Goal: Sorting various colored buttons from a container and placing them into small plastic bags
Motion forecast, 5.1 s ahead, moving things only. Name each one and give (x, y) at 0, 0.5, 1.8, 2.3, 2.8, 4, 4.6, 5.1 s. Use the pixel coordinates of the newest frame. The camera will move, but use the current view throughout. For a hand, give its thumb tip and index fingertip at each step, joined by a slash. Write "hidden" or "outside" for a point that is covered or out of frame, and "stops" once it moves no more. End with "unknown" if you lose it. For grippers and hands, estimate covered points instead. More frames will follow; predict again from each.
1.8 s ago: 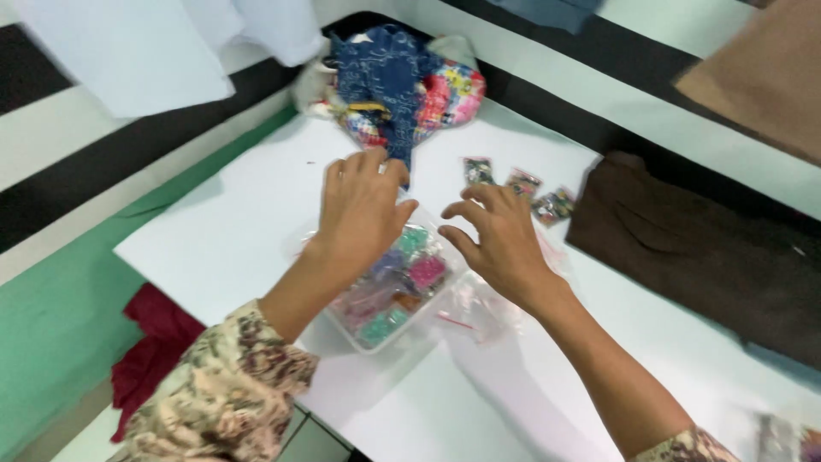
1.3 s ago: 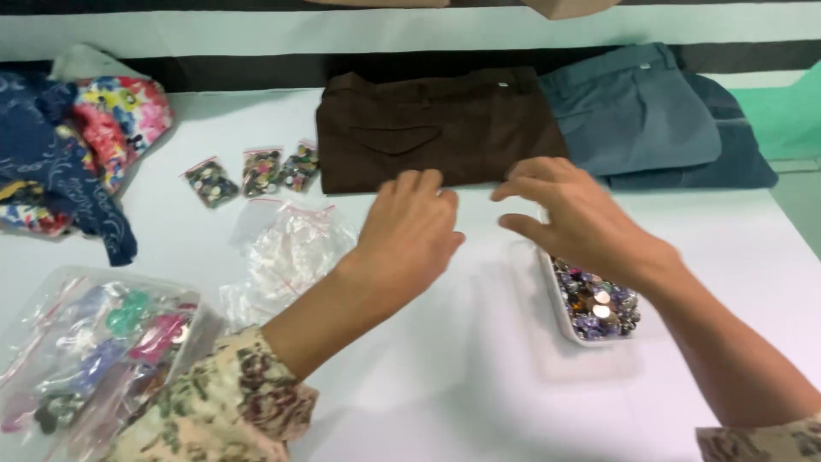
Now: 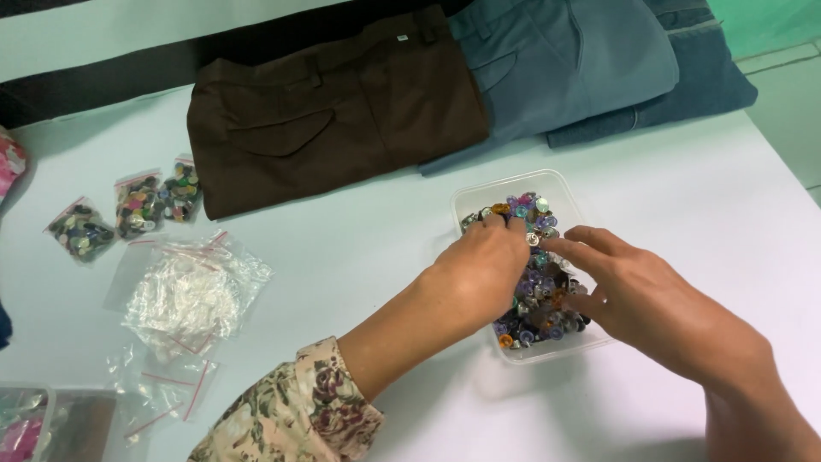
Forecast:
translucent purple button: hidden hidden hidden hidden hidden hidden (420, 359) (398, 357)
left hand: (488, 283)/(510, 244) (514, 268)/(524, 226) (497, 291)/(470, 276) (391, 330)/(377, 322) (384, 329)/(377, 315) (501, 251)/(509, 259) (391, 352)/(383, 342) (390, 362)/(377, 362)
right hand: (557, 303)/(537, 242) (558, 272)/(535, 234) (508, 288)/(508, 268) (419, 316)/(395, 319) (410, 322)/(385, 316) (544, 255)/(547, 254) (412, 363)/(414, 356) (409, 347)/(389, 344)

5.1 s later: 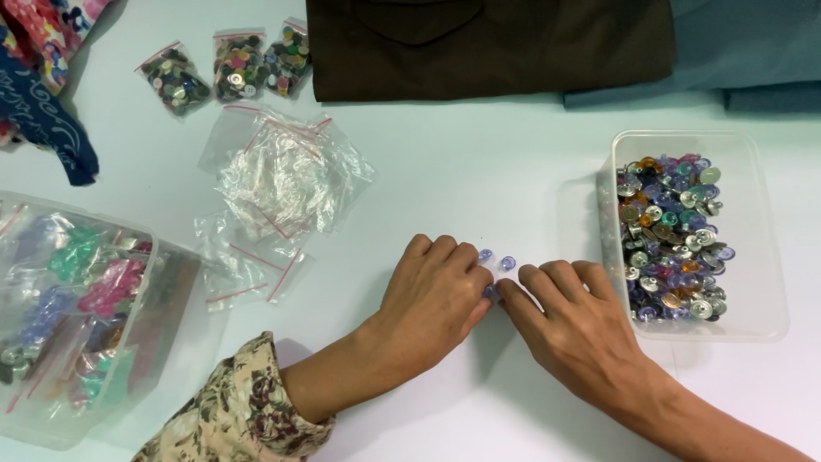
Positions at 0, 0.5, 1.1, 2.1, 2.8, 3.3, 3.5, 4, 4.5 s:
translucent purple button: hidden hidden hidden hidden hidden hidden hidden (596, 261) (481, 370)
translucent purple button: hidden hidden hidden hidden hidden hidden hidden (645, 263) (501, 370)
left hand: (486, 297)/(472, 293) (602, 256)/(602, 244) (634, 270)/(653, 277) (487, 335)/(473, 319) (582, 284)/(583, 266) (633, 231)/(638, 236) (631, 224)/(636, 233) (601, 273)/(596, 251) (487, 373)/(460, 363)
right hand: (525, 286)/(505, 277) (682, 265)/(677, 230) (731, 270)/(723, 295) (512, 322)/(517, 317) (671, 269)/(645, 269) (700, 257)/(693, 266) (702, 251)/(695, 264) (645, 268)/(653, 253) (499, 369)/(510, 355)

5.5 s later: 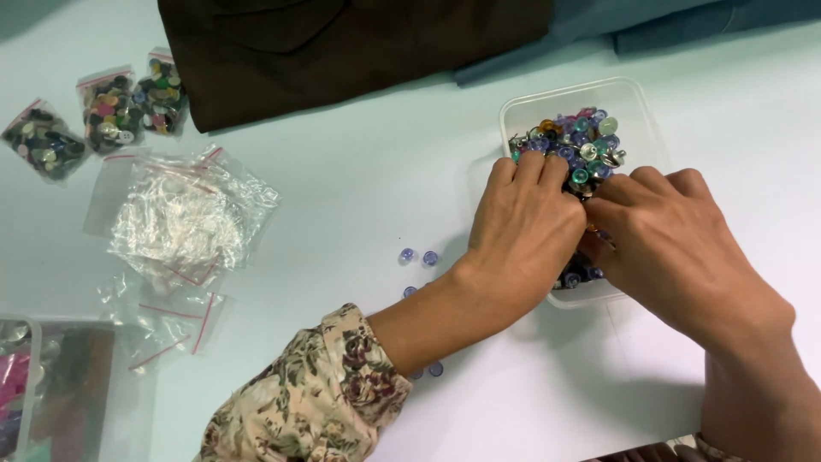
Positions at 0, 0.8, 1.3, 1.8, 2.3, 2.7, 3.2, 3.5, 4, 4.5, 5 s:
small clear zip bag: hidden hidden hidden hidden hidden hidden (172, 161) (254, 182) (321, 216) (314, 216) (294, 250)
translucent purple button: hidden hidden (456, 211) (413, 214) (407, 218) (401, 221) (394, 225) (394, 225) (394, 225) (394, 225) hidden
translucent purple button: hidden hidden (567, 186) (418, 222) hidden hidden hidden (395, 233) (395, 233) (395, 233) hidden
left hand: (549, 218)/(553, 227) (546, 267)/(564, 264) (455, 213)/(445, 200) (405, 219)/(404, 207) (337, 201)/(335, 191) (127, 154)/(116, 147) (161, 179)/(152, 171) (226, 203)/(243, 196) (328, 211)/(331, 218) (328, 214)/(326, 217) (276, 309)/(342, 246)
right hand: (586, 235)/(602, 240) (612, 220)/(618, 209) (575, 197)/(584, 179) (439, 220)/(436, 218) (377, 228)/(380, 214) (188, 172)/(194, 149) (203, 157)/(205, 144) (300, 183)/(300, 172) (342, 232)/(332, 211) (326, 230)/(324, 235) (332, 265)/(330, 280)

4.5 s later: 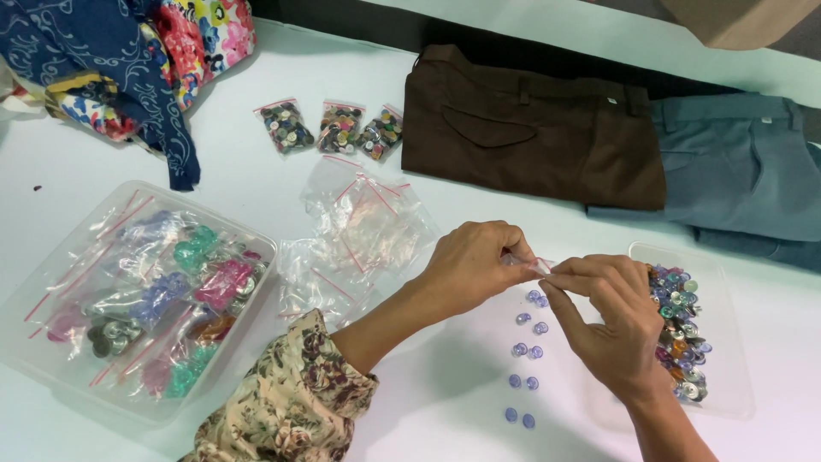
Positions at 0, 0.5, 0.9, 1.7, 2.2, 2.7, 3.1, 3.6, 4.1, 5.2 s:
small clear zip bag: (531, 268) (527, 285) (526, 292) (519, 278) (518, 282) stops
translucent purple button: (523, 318) (523, 318) (523, 318) (523, 318) (523, 318) (523, 318) (523, 318) (542, 308) (564, 295) hidden
translucent purple button: (540, 327) (540, 327) (540, 327) (540, 327) (540, 327) (540, 327) (540, 327) (555, 313) (572, 296) hidden
translucent purple button: (541, 302) hidden hidden (547, 296) (553, 288) hidden hidden hidden hidden hidden
left hand: (539, 271)/(526, 272) (529, 318)/(550, 295) (519, 323)/(546, 294) (519, 309)/(539, 260) (519, 311)/(538, 265) (522, 315)/(546, 279) (519, 311)/(542, 274) stops
right hand: (542, 281)/(552, 284) (546, 306)/(553, 314) (543, 314)/(547, 319) (543, 305)/(540, 292) (550, 298)/(545, 284) (553, 298)/(541, 275) (551, 323)/(549, 297) (530, 325)/(527, 311) (565, 306)/(554, 292) (532, 358)/(522, 336)

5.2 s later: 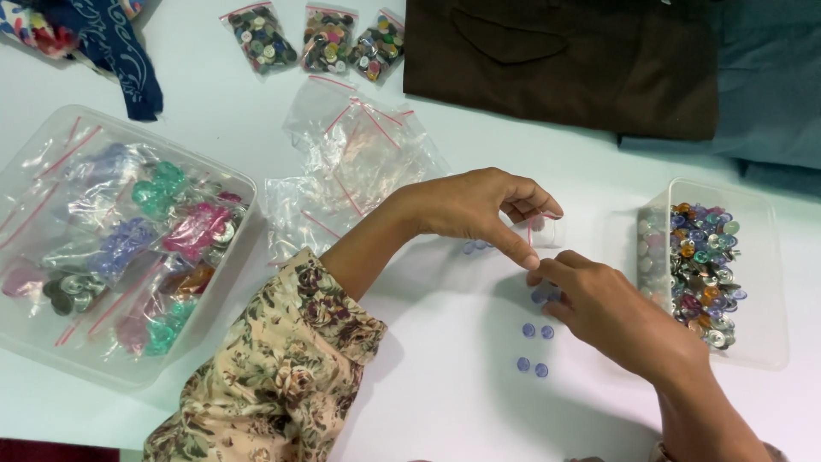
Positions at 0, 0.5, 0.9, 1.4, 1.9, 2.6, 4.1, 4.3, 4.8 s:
small clear zip bag: (531, 235) (527, 238) (530, 244) (528, 256) (530, 241) (530, 248) (536, 272) (537, 272) (533, 280)
translucent purple button: (539, 296) (531, 293) (565, 281) hidden hidden hidden hidden hidden hidden
translucent purple button: (553, 296) (542, 294) (576, 281) hidden hidden hidden hidden hidden hidden
left hand: (530, 265)/(556, 220) (535, 270)/(554, 220) (531, 274)/(558, 230) (532, 291)/(564, 252) (530, 272)/(562, 226) (527, 278)/(560, 236) (531, 304)/(571, 261) (531, 304)/(572, 262) (533, 310)/(573, 271)
right hand: (543, 310)/(533, 286) (534, 301)/(521, 285) (569, 296)/(554, 283) (573, 277)/(560, 260) (558, 320)/(542, 301) (528, 340)/(511, 326) (523, 378)/(507, 366) (515, 375)/(499, 369) (587, 303)/(586, 296)

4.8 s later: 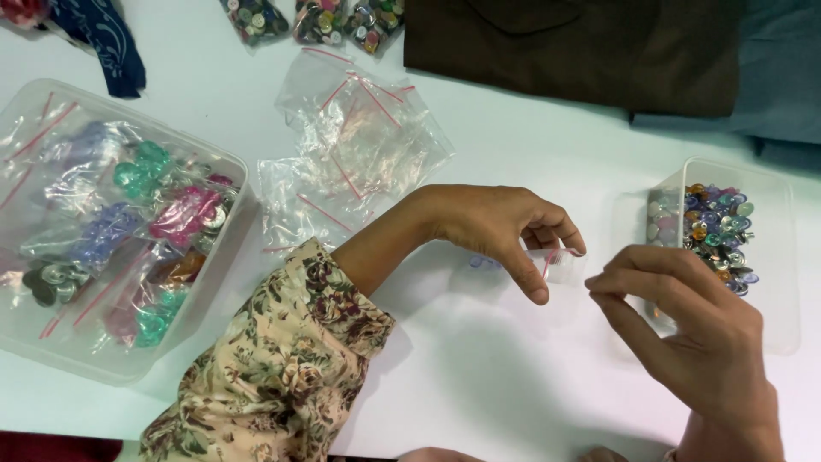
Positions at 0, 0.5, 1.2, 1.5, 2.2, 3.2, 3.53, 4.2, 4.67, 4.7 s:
small clear zip bag: (541, 267) (571, 245) (560, 218) (557, 217) (579, 221) (588, 217) (589, 219) (579, 217) stops
left hand: (542, 298)/(582, 257) (570, 257)/(621, 226) (588, 232)/(616, 206) (546, 241)/(563, 211) (565, 228)/(541, 229) (562, 225)/(548, 228) (567, 230)/(557, 228) (560, 234)/(545, 235) (555, 228)/(541, 231) (554, 229)/(540, 231)
right hand: (598, 290)/(598, 284) (618, 259)/(640, 202) (570, 219)/(574, 217) (562, 226)/(571, 206) (556, 229)/(565, 230) (574, 229)/(571, 232) (566, 233)/(569, 236) (570, 226)/(570, 237) (561, 233)/(562, 236) (560, 232)/(562, 235)

